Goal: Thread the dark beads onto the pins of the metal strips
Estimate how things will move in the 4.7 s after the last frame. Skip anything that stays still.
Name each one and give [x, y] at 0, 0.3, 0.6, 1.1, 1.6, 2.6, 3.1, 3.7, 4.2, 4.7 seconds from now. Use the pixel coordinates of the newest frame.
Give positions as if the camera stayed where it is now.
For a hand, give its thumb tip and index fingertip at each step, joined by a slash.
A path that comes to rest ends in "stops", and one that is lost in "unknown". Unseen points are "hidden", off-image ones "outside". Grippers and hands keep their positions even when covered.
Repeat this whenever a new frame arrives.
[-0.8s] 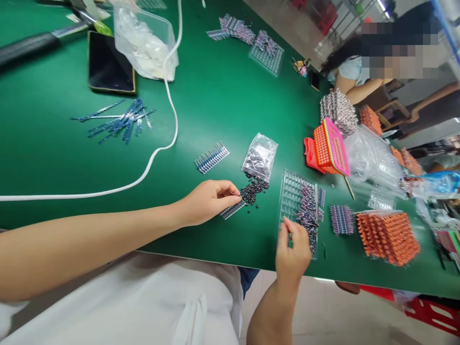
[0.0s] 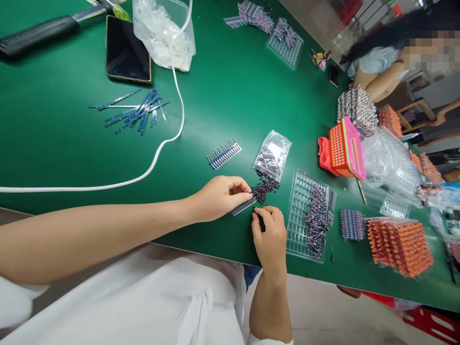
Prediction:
metal strip with blue pins: [244, 205] [243, 205] [243, 206] [243, 205] [243, 205] [243, 205] [243, 205] [243, 205] [253, 224] [256, 227]
left hand: [255, 196]/[250, 199] [255, 197]/[250, 199] [255, 197]/[250, 200] [254, 196]/[250, 200] [254, 197]/[250, 200] [253, 197]/[250, 200] [253, 197]/[250, 200] [254, 197]/[251, 200] [260, 221]/[259, 222] [260, 226]/[260, 228]
right hand: [258, 215]/[253, 210] [256, 213]/[252, 208] [256, 213]/[251, 213] [262, 221]/[257, 216] [260, 221]/[255, 213] [257, 224]/[253, 216] [263, 223]/[261, 215] [254, 216]/[251, 214] [268, 222]/[265, 224] [269, 220]/[267, 222]

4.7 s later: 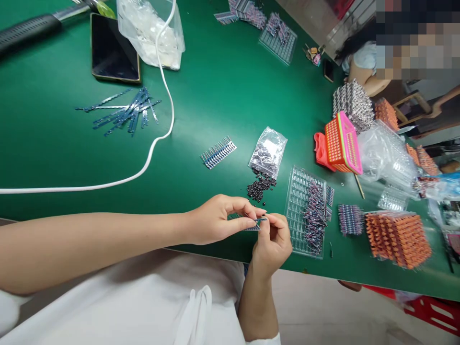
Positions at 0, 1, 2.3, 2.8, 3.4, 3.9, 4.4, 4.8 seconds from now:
metal strip with blue pins: [252, 225] [246, 226] [246, 223] [246, 224] [241, 228] [244, 225] stops
left hand: [256, 224]/[256, 226] [257, 222]/[254, 219] [256, 217]/[252, 217] unknown
right hand: [265, 218]/[264, 220] [262, 222]/[263, 218] [261, 224]/[259, 224] [258, 221]/[254, 222] stops

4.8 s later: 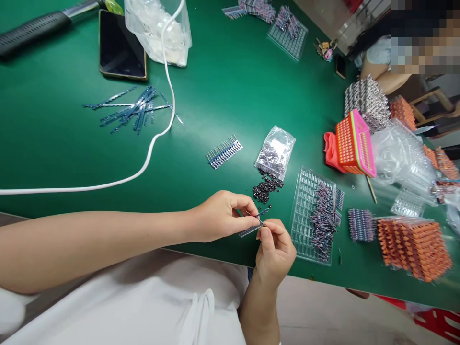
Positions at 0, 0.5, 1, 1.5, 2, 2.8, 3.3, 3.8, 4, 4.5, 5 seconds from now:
metal strip with blue pins: [250, 228] [250, 228] [245, 234] [243, 238] [243, 238] [241, 239] [248, 230] [252, 236] [252, 237] [249, 225] [247, 212]
single beaded metal pin: hidden hidden hidden hidden hidden hidden hidden [261, 232] [262, 235] [335, 229] hidden
left hand: [260, 223]/[255, 225] [259, 223]/[256, 226] [257, 226]/[252, 229] [256, 230]/[250, 234] [256, 231]/[249, 238] [254, 231]/[247, 238] [258, 224]/[256, 222] [261, 231]/[253, 239] [262, 231]/[253, 237] [263, 219]/[252, 220] [258, 205]/[251, 207]
right hand: [263, 227]/[262, 227] [262, 227]/[262, 228] [259, 232]/[260, 230] [257, 234]/[258, 231] [256, 235]/[258, 232] [255, 234]/[255, 233] [262, 226]/[259, 226] [265, 236]/[261, 233] [272, 240]/[267, 238] [343, 238]/[340, 233] [274, 224]/[270, 216]

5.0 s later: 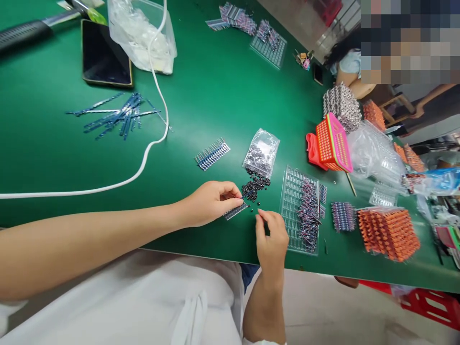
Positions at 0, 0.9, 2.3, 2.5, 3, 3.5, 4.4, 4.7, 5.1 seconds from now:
metal strip with blue pins: [236, 209] [242, 224] stops
left hand: [245, 201]/[239, 205] [249, 217]/[247, 217] [249, 223]/[248, 224] [249, 221]/[249, 223] [248, 220]/[249, 221] stops
right hand: [262, 219]/[259, 212] [257, 217]/[254, 219] [255, 222]/[257, 219] [254, 222]/[255, 219] [253, 224]/[253, 219] [252, 224]/[252, 219] [256, 226]/[255, 225] stops

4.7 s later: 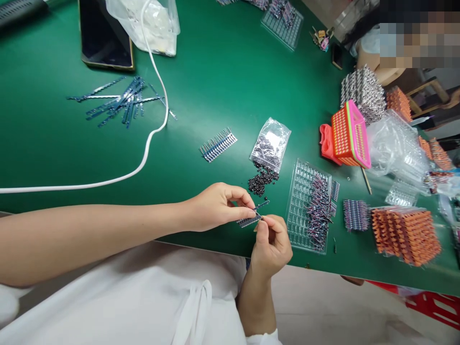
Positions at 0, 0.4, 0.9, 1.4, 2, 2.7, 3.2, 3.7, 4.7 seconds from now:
metal strip with blue pins: [249, 219] [248, 219] [246, 223] [244, 228] [242, 229] [246, 224] [245, 225] [243, 227] [240, 232]
left hand: [256, 214]/[252, 216] [256, 214]/[252, 216] [255, 217]/[251, 217] [255, 220]/[250, 220] [253, 222]/[248, 224] [255, 218]/[253, 219] [254, 217]/[252, 219] [253, 219]/[249, 224] [250, 225]/[245, 234]
right hand: [262, 222]/[261, 221] [261, 221]/[260, 221] [260, 222]/[259, 222] [259, 224]/[257, 223] [257, 225]/[255, 223] [261, 221]/[257, 219] [260, 222]/[257, 219] [258, 224]/[256, 222] [252, 228]/[254, 226]

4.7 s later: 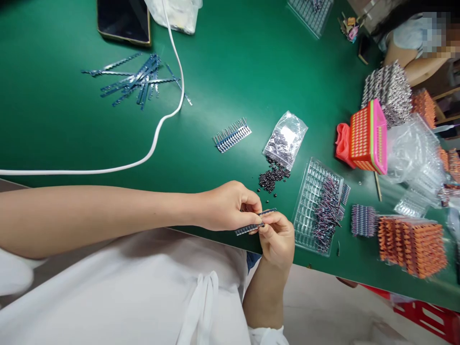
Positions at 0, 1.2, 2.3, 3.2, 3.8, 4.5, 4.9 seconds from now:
metal strip with blue pins: [249, 227] [255, 219] [257, 214] [253, 199] [252, 197] [262, 212] [264, 217]
single beaded metal pin: hidden [263, 211] [348, 207] hidden hidden hidden hidden
left hand: [261, 221]/[255, 230] [265, 214]/[260, 214] [267, 211]/[256, 214] [264, 192]/[256, 196] [264, 192]/[256, 196] [270, 208]/[266, 209] [271, 214]/[265, 215]
right hand: [262, 225]/[263, 223] [268, 216]/[265, 216] [354, 214]/[348, 212] [278, 203]/[273, 196] [272, 201]/[268, 193] [277, 207]/[274, 210] [276, 211]/[276, 212]

